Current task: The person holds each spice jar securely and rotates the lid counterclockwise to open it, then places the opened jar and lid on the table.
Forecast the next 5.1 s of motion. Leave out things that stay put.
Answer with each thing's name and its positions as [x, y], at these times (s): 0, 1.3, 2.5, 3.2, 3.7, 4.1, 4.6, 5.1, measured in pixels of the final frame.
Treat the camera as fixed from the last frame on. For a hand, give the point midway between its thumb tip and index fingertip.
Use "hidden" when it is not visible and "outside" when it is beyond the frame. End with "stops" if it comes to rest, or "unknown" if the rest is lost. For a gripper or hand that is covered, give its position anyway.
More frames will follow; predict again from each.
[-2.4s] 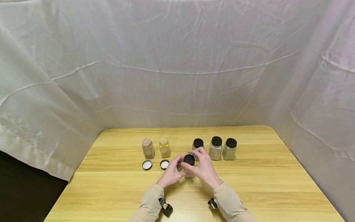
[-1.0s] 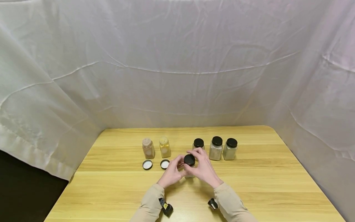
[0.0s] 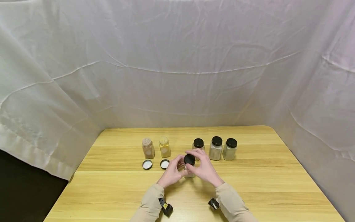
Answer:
glass jar of pale spice: [189, 170] [189, 167] [185, 163] [181, 155] [179, 151] [179, 149] [180, 146] [180, 146]
black lid with white liner: [190, 160] [193, 156] [196, 164] [189, 170] [185, 169] [183, 168] [181, 166] [180, 165]
left hand: [191, 165] [192, 165] [187, 160] [181, 151] [179, 147] [178, 145] stops
right hand: [187, 159] [190, 155] [197, 165] [189, 169] [186, 169] [183, 168] [183, 165] [185, 166]

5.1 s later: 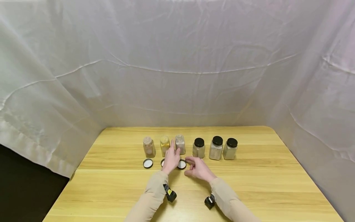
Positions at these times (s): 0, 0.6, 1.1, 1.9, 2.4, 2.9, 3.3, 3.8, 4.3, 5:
glass jar of gray-brown spice: [199, 151] [199, 151] [199, 151] [199, 151] [199, 151] [199, 155] [199, 160] [198, 168] stops
black screw lid: [199, 142] [199, 142] [199, 142] [199, 142] [199, 143] [199, 147] [199, 152] [198, 158] stops
left hand: [177, 144] [178, 148] [186, 148] [198, 146] [201, 144] [201, 149] [201, 155] [201, 163] stops
right hand: [186, 165] [196, 172] [205, 166] [218, 157] [219, 157] [215, 158] [211, 156] [199, 158] stops

